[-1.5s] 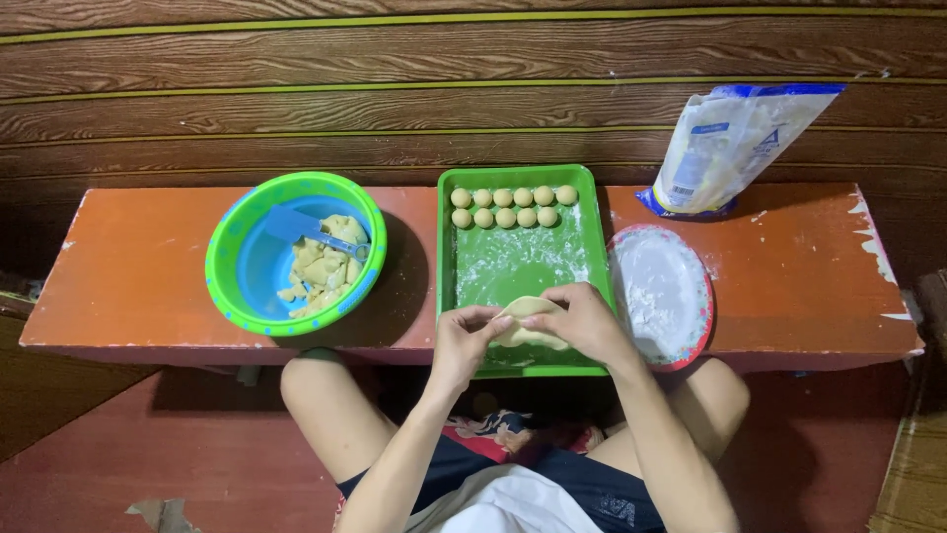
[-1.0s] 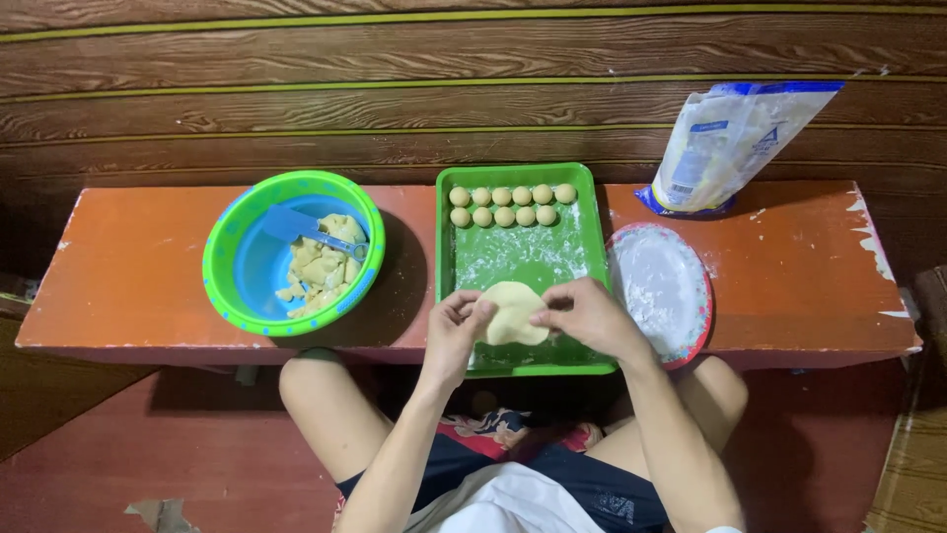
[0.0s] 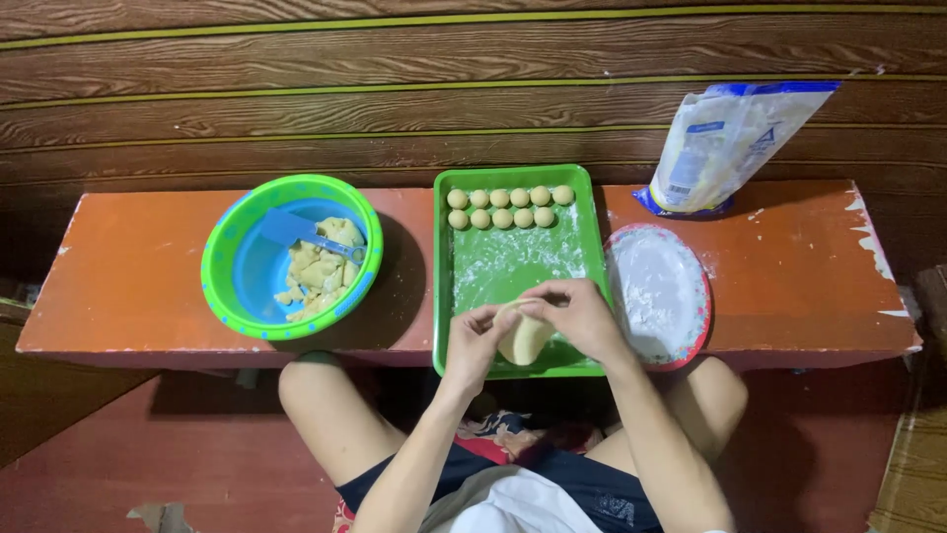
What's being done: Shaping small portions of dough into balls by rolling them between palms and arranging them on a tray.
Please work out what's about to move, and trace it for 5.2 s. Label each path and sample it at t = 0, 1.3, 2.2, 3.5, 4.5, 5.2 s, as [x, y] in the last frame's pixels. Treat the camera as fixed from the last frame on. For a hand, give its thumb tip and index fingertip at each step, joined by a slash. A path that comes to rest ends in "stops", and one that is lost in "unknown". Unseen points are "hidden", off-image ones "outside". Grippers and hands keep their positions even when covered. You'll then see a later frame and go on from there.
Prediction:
pale yellow dough piece: [524, 332] [527, 325] [526, 325] [534, 334] [517, 315] [502, 305]
left hand: [521, 313]/[521, 309] [519, 332]/[514, 321] [523, 322]/[521, 319] [522, 313]/[520, 309] [511, 306]/[510, 306] [497, 294]/[498, 288]

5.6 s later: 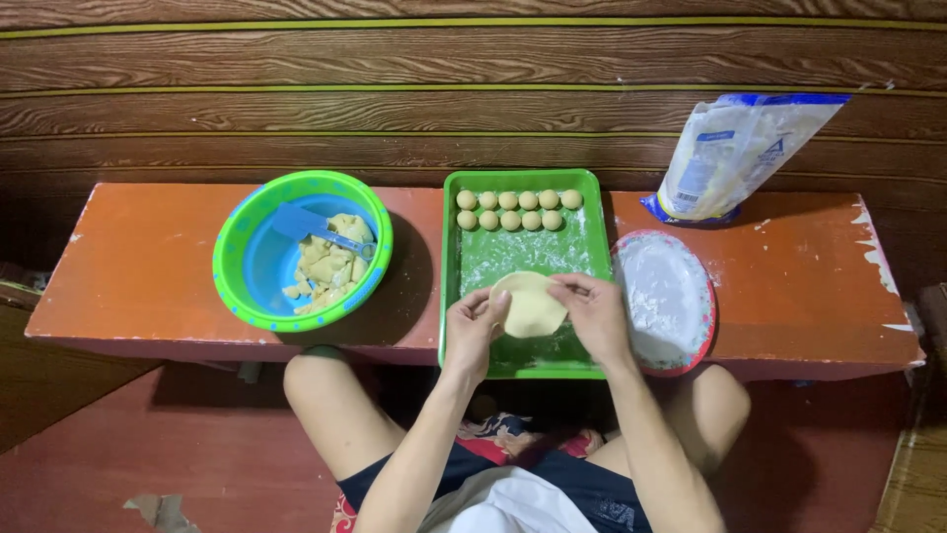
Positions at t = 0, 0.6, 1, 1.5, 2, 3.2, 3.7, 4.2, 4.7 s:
pale yellow dough piece: [528, 303] [497, 302] [495, 302] [504, 305] [501, 311] [502, 312] [504, 315] [512, 328] [513, 337]
left hand: [505, 294]/[504, 292] [432, 271]/[501, 258] [430, 271]/[509, 245] [436, 265]/[531, 251] [439, 268]/[533, 258] [428, 284]/[509, 247] [445, 272]/[534, 259] [463, 267]/[549, 278] [474, 282]/[540, 302]
right hand: [547, 287]/[548, 279] [525, 276]/[518, 255] [502, 343]/[499, 317] [509, 341]/[507, 327] [504, 328]/[510, 321] [531, 334]/[544, 290] [527, 333]/[524, 295] [534, 327]/[527, 294] [535, 333]/[525, 290]

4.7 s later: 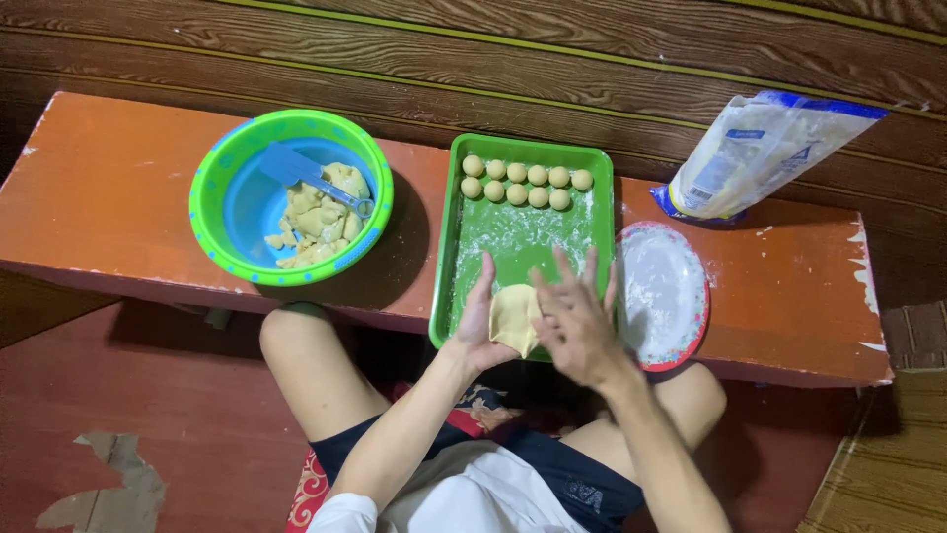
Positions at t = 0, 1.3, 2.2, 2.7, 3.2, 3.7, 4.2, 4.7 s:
pale yellow dough piece: [513, 318] [500, 281] [491, 283] [485, 281] [478, 293] [493, 302] [497, 299] [506, 302]
left hand: [479, 257]/[546, 286] [434, 259]/[520, 217] [397, 257]/[481, 203] [399, 258]/[482, 204] [401, 239]/[496, 214] [420, 244]/[520, 230] [423, 250]/[501, 219] [450, 251]/[515, 230]
right hand: [536, 317]/[531, 271] [479, 302]/[509, 305] [473, 292]/[519, 283] [474, 308]/[498, 296] [493, 333]/[497, 305] [504, 316]/[512, 305] [527, 293]/[535, 269] [524, 301]/[526, 285]

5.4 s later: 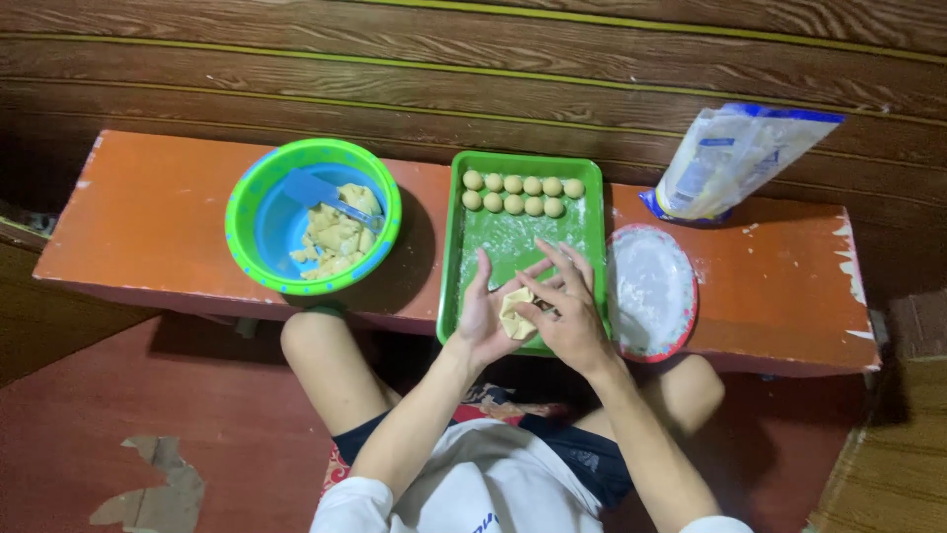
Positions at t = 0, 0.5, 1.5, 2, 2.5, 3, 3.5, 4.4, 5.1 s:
pale yellow dough piece: [518, 314] [504, 282] [510, 264] [508, 256] [502, 266] [514, 267] [519, 276] [526, 267] [528, 279]
left hand: [471, 250]/[552, 260] [433, 238]/[514, 223] [434, 230]/[499, 188] [432, 229]/[501, 191] [432, 225]/[498, 200] [484, 221]/[536, 212] [512, 230]/[556, 234] [510, 223]/[540, 205] [513, 227]/[553, 214]
right hand: [510, 304]/[517, 275] [501, 298]/[496, 271] [507, 259]/[533, 270] [501, 260]/[512, 260] [491, 296]/[514, 272] [502, 269]/[533, 262] [518, 290]/[519, 281] [525, 285]/[527, 256] [531, 280]/[531, 259]

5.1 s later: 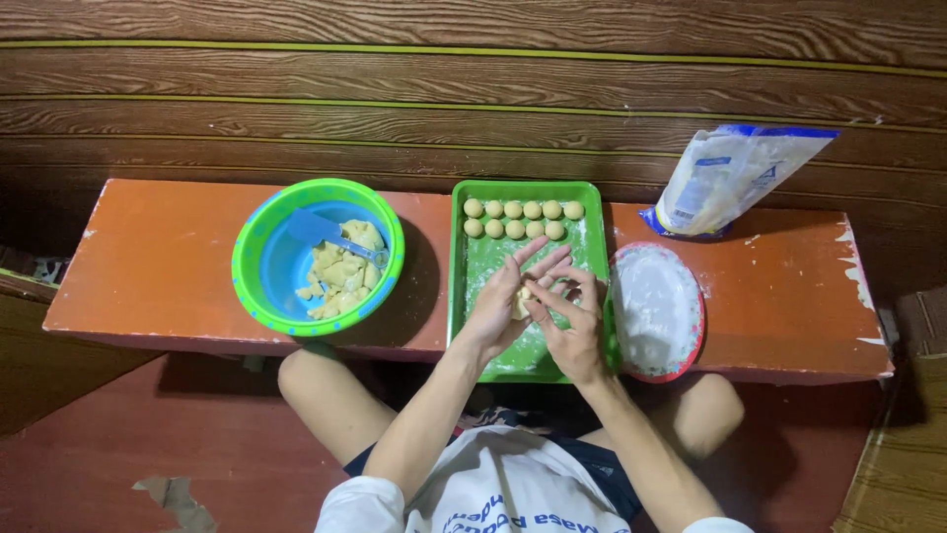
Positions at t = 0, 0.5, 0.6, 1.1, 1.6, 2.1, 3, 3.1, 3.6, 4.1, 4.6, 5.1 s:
left hand: [505, 253]/[544, 235] [459, 248]/[521, 230] [458, 250]/[525, 228] [459, 263]/[532, 237] [470, 277]/[540, 242] [478, 254]/[513, 233] [451, 262]/[532, 232] [458, 262]/[534, 239] [481, 260]/[532, 241] [468, 251]/[495, 238] [496, 256]/[548, 274] [442, 260]/[513, 233]
right hand: [525, 302]/[524, 282] [507, 322]/[514, 294] [504, 314]/[515, 289] [509, 295]/[536, 301] [510, 288]/[521, 305] [503, 290]/[534, 290] [504, 317]/[513, 290] [502, 311]/[507, 292] [502, 295]/[533, 296] [492, 303]/[483, 282] [500, 329]/[505, 296] [508, 301]/[509, 269]

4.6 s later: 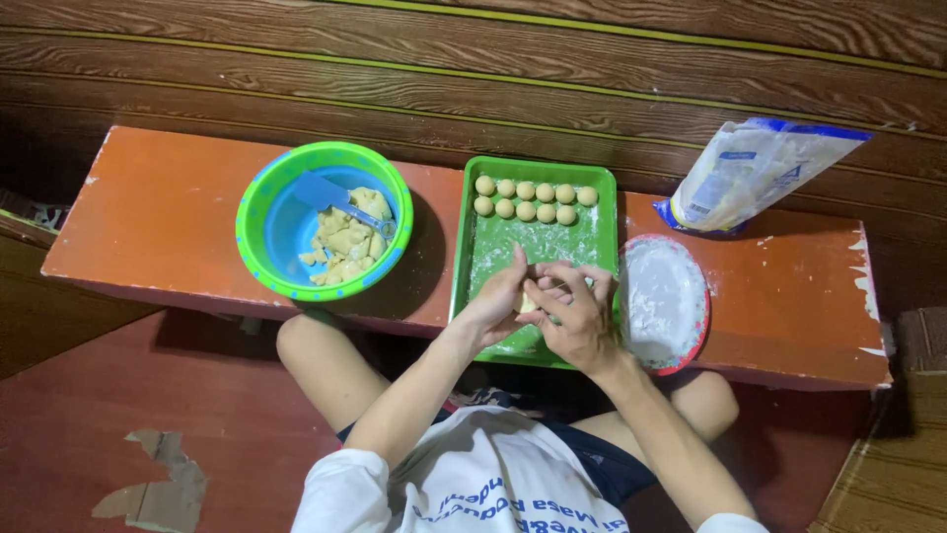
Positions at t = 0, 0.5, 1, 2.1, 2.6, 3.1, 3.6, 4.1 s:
left hand: [514, 242]/[564, 266] [461, 242]/[533, 221] [495, 237]/[552, 245] [496, 234]/[550, 234] [485, 245]/[562, 245] [480, 248]/[543, 235] [482, 253]/[523, 225] [526, 259]/[546, 234]
right hand: [511, 317]/[519, 284] [523, 290]/[527, 257] [514, 288]/[514, 282] [519, 310]/[515, 270] [526, 328]/[506, 290] [502, 310]/[524, 274] [536, 287]/[535, 254] [560, 272]/[555, 204]

